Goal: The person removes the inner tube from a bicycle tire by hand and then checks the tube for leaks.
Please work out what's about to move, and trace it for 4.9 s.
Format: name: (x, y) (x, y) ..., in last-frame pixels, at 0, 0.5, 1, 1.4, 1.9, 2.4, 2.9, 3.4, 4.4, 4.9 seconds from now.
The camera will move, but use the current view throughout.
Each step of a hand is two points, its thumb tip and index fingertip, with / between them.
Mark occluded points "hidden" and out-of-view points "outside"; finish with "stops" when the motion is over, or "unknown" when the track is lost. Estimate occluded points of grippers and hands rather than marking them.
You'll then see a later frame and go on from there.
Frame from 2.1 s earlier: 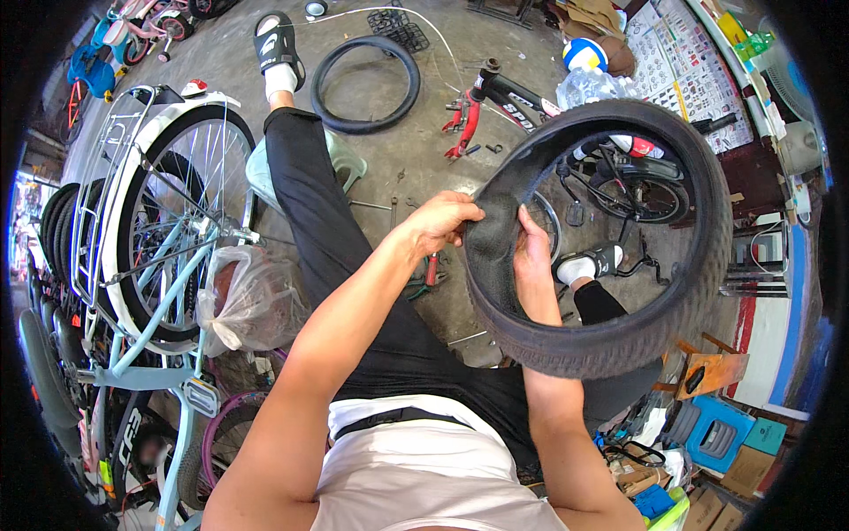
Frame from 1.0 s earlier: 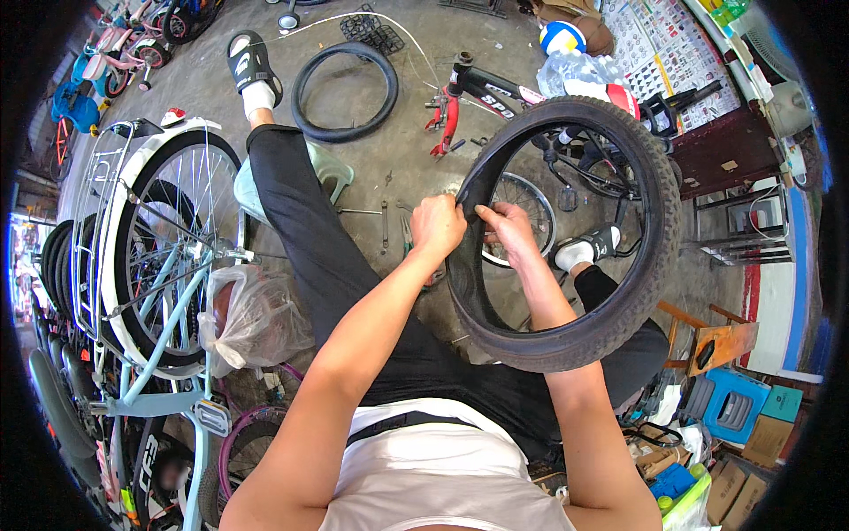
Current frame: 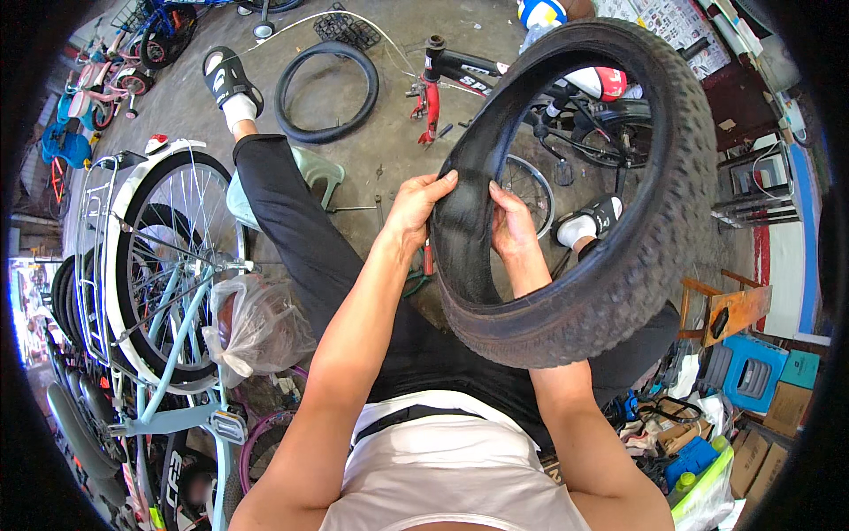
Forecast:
black knobby bicycle tire: (574, 192) (580, 197) (588, 190) (588, 249) (533, 158) (553, 152) (543, 155) (558, 183) (582, 165) (525, 148)
left hand: (455, 175)/(464, 182) (471, 211)/(464, 216) (474, 202)/(480, 203) (474, 202)/(480, 204) (468, 205)/(457, 199) (459, 205)/(463, 207) (457, 219)/(462, 222) (490, 205)/(458, 220) (467, 212)/(474, 218) (486, 241)/(489, 258)
right hand: (493, 185)/(476, 181) (494, 169)/(495, 178) (503, 183)/(481, 191) (506, 179)/(486, 185) (483, 197)/(480, 210) (500, 211)/(485, 208) (490, 206)/(471, 211) (488, 216)/(492, 224) (505, 216)/(491, 225) (487, 199)/(491, 198)

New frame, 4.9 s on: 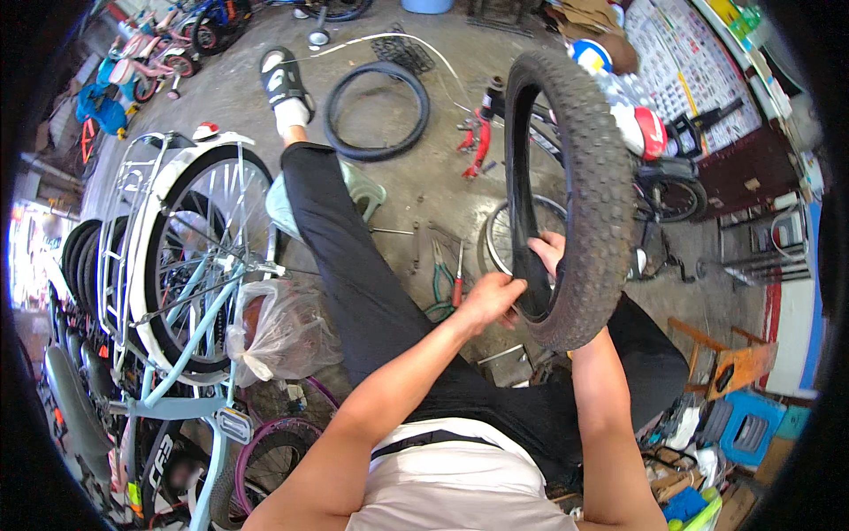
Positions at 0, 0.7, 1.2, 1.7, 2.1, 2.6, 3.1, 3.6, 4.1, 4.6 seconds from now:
black knobby bicycle tire: (570, 199) (536, 175) (615, 223) (630, 233) (638, 267) (639, 273) (645, 276) (638, 246) (636, 243) (638, 284)
left hand: (523, 284)/(522, 300) (496, 254)/(500, 262) (508, 251)/(515, 260) (517, 257)/(518, 272) (531, 285)/(522, 295) (532, 273)/(529, 285) (525, 272)/(533, 274) (521, 271)/(529, 274) (515, 263)/(510, 265) (510, 262)/(509, 262)
right hand: (529, 243)/(531, 242) (544, 254)/(541, 255) (545, 259)/(528, 258) (545, 255)/(528, 257) (547, 238)/(544, 240) (545, 266)/(536, 271) (549, 253)/(532, 259) (546, 249)/(532, 258) (549, 258)/(547, 257) (547, 254)/(540, 248)

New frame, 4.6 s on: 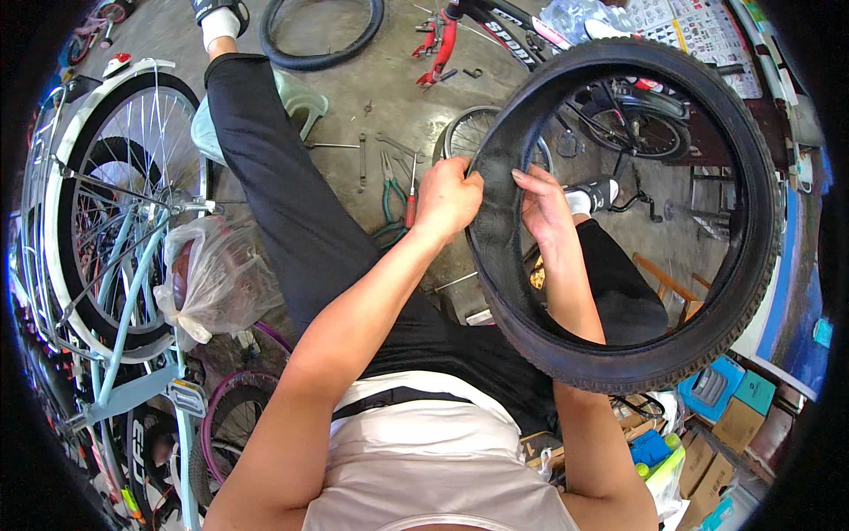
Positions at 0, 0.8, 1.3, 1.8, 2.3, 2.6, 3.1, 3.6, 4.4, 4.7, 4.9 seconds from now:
black knobby bicycle tire: (624, 215) (544, 133) (328, 135) (317, 136) (336, 135) (388, 138) (368, 161) (428, 139) (486, 98) (442, 41) outside
left hand: (474, 177)/(471, 178) (474, 180)/(467, 173) (460, 162)/(467, 157) (465, 166)/(475, 161) (463, 168)/(468, 169) (450, 189)/(442, 188) (425, 189)/(424, 189) (423, 195)/(398, 198) (437, 190)/(439, 166) (427, 131)/(412, 101) outside
right hand: (517, 170)/(508, 162) (515, 166)/(512, 164) (514, 148)/(511, 147) (516, 152)/(514, 150) (511, 156)/(512, 155) (486, 175)/(498, 167) (468, 181)/(458, 152) (443, 205)/(469, 156) (640, 135)/(621, 113) (663, 105)/(629, 86) (647, 103)/(627, 90)

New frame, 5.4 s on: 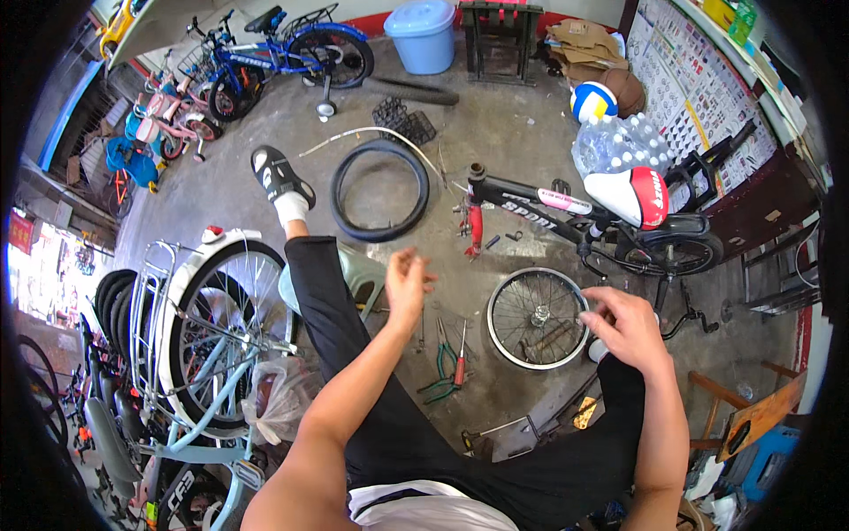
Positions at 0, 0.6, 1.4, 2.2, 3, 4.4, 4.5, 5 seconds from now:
black rubber inner tube: (379, 190) (386, 189) (391, 187) (533, 376) (533, 341) (563, 356) (589, 363) (620, 351)
left hand: (419, 255)/(414, 246) (421, 242)/(412, 222) (384, 221)/(378, 215) (493, 304)/(443, 251) (465, 280)/(450, 228) (553, 283)/(543, 291) (575, 330)/(569, 316) (596, 386)/(605, 337)
right hand: (586, 320)/(590, 297) (573, 354)/(576, 327) (553, 350)/(555, 326) (586, 334)/(572, 325) (605, 312)/(611, 284) (663, 280)/(631, 267) (670, 280)/(648, 272) (660, 287)/(636, 298)

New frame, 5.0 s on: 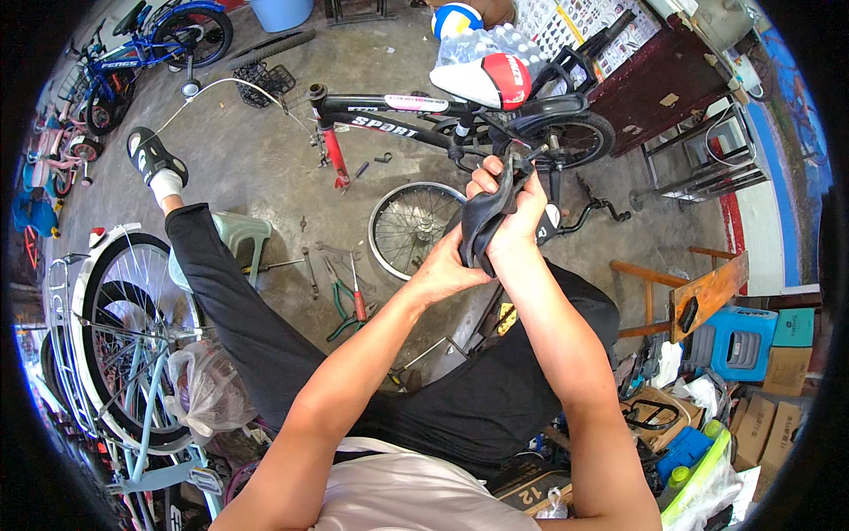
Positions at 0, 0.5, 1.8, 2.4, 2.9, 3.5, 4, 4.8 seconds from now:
black rubber inner tube: (488, 216) (450, 199) (470, 251) (419, 249) (423, 247) (412, 264) (413, 307) (419, 302)
left hand: (492, 277)/(488, 224) (443, 254)/(442, 252) (391, 271)/(398, 289) (374, 230)/(388, 228) (416, 235)/(388, 207) (401, 231)/(412, 200) (401, 235)/(386, 261) (401, 233)/(396, 258)
right hand: (533, 156)/(504, 169) (458, 177)/(459, 154) (559, 153)/(542, 177) (459, 189)/(448, 215) (398, 260)/(400, 245) (393, 273)/(389, 253) (394, 320)/(400, 306) (398, 314)/(403, 300)

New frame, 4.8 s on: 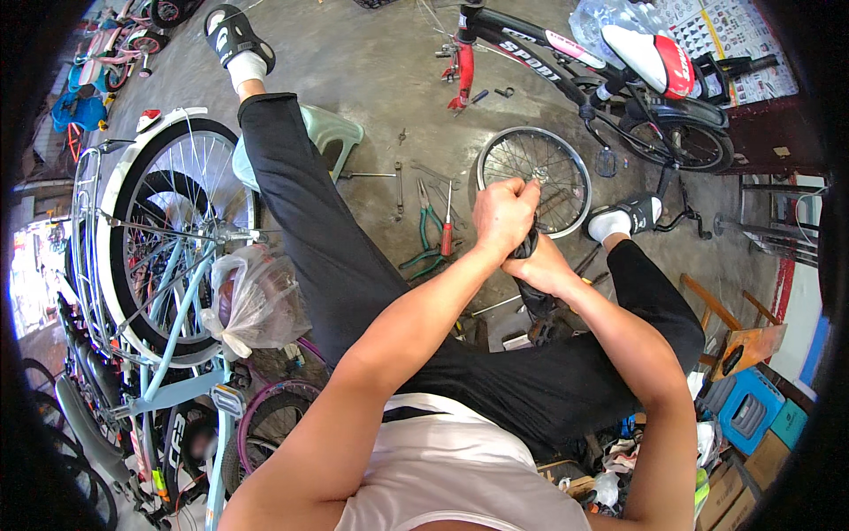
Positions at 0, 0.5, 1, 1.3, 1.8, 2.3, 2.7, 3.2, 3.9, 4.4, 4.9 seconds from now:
black rubber inner tube: (531, 259) (553, 231) (537, 249) (540, 244) (540, 218) (724, 184) (708, 143) (695, 118) (649, 124) (578, 112) (577, 153)
small silver spoked wheel rim: (535, 183) (535, 183) (535, 183) (535, 183) (535, 183) (535, 183) (535, 183) (493, 189) (368, 63) (381, 44) (381, 44)
left hand: (535, 181)/(519, 204) (502, 170)/(507, 176) (389, 154)/(381, 150) (388, 152)/(382, 152) (413, 150)/(405, 147) (474, 224)/(473, 228) (505, 219)/(491, 231) (436, 161)/(438, 171) (365, 79)/(373, 96) (503, 107)/(506, 103) (572, 114)/(589, 45)
right hand: (504, 266)/(508, 250) (539, 245)/(542, 235) (522, 268)/(531, 251) (525, 261)/(534, 248) (524, 233)/(529, 212) (703, 177)/(708, 149) (693, 150)/(690, 125) (682, 133)/(677, 101) (635, 145)/(643, 122) (572, 119)/(576, 108) (596, 117)/(588, 98)

